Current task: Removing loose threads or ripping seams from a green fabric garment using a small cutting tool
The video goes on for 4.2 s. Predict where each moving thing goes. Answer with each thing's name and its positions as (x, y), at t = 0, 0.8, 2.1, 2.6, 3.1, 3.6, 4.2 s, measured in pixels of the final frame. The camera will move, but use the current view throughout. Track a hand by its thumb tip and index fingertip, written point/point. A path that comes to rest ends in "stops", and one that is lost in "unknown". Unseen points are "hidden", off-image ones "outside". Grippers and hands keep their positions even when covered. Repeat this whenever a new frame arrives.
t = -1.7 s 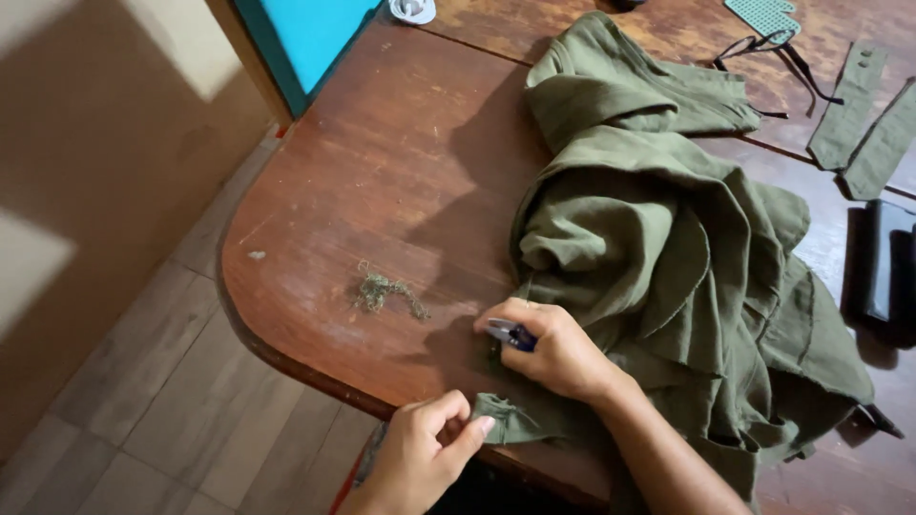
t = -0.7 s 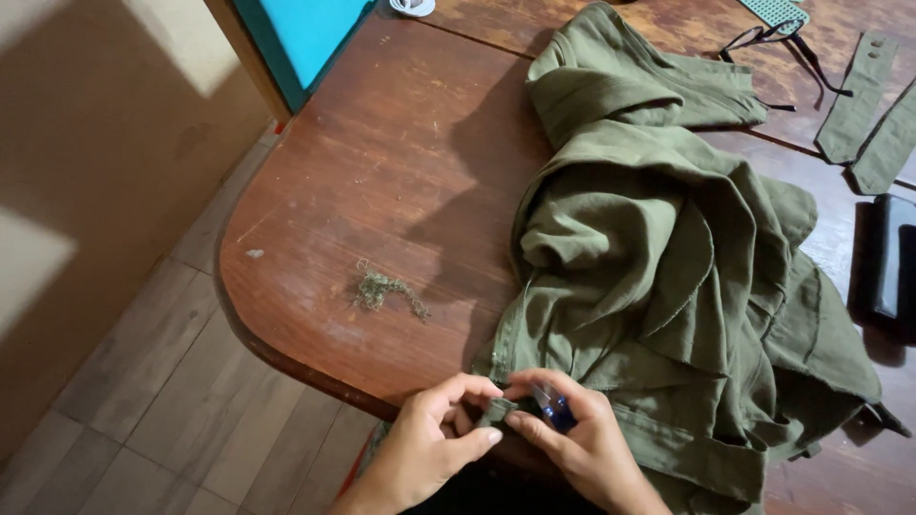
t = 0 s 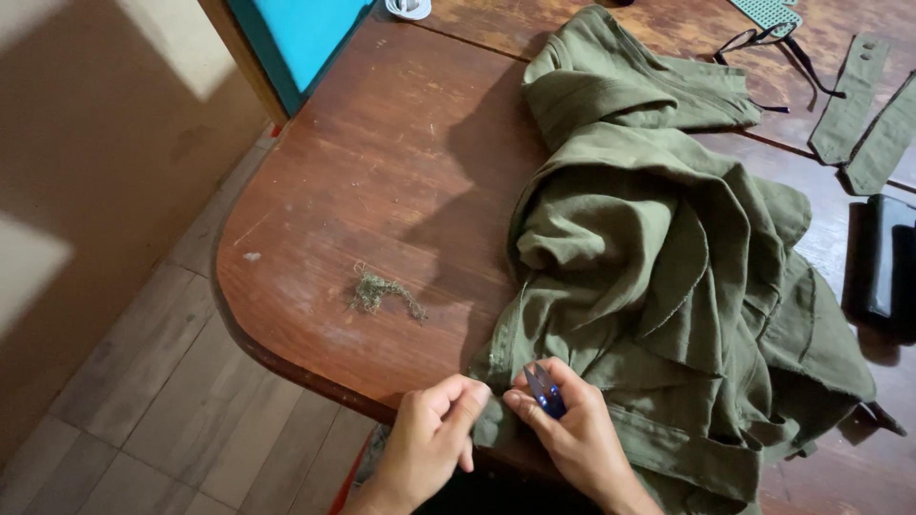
small blue thread snips: (545, 393) (512, 425) (517, 455) (518, 451) (516, 433) (501, 438) (502, 439)
left hand: (482, 390)/(492, 410) (473, 394)/(470, 426) (472, 394)/(473, 421) (474, 394)/(475, 421) (466, 390)/(470, 368) (474, 382)/(467, 396) (453, 359)/(447, 378)
right hand: (507, 396)/(520, 391) (496, 429)/(515, 447) (500, 416)/(527, 444) (504, 408)/(531, 434) (513, 438)/(516, 437) (495, 444)/(501, 437) (496, 445)/(505, 441)

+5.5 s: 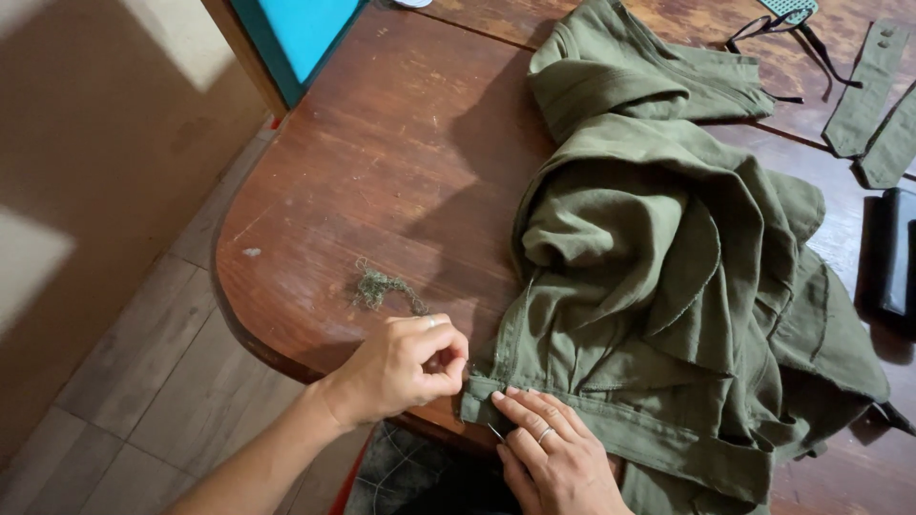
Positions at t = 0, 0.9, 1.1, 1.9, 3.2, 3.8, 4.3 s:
left hand: (454, 356)/(454, 362) (429, 361)/(433, 372) (469, 390)/(458, 392) (461, 383)/(458, 386) (361, 305)/(360, 313) (352, 289)/(361, 276) (371, 263)/(370, 271)

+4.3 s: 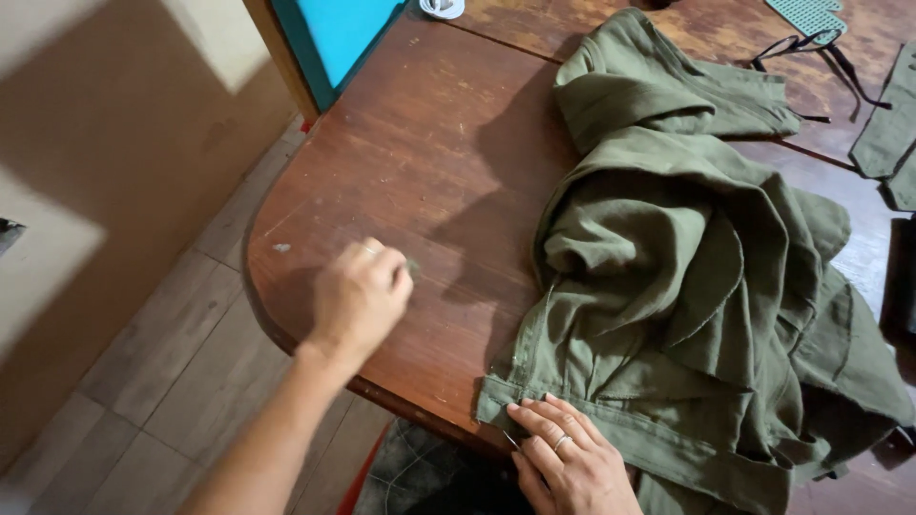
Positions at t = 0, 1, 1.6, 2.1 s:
small blue thread snips: (515, 445) (516, 443) (566, 445) (609, 448)
clump of green threads: (406, 270) (357, 264) stops
left hand: (397, 261)/(395, 269) (300, 200)/(306, 223) (503, 414)/(477, 377) (509, 426)/(519, 403)
right hand: (512, 450)/(518, 443) (512, 450)/(519, 444) (570, 484)/(576, 496) (605, 449)/(590, 451)

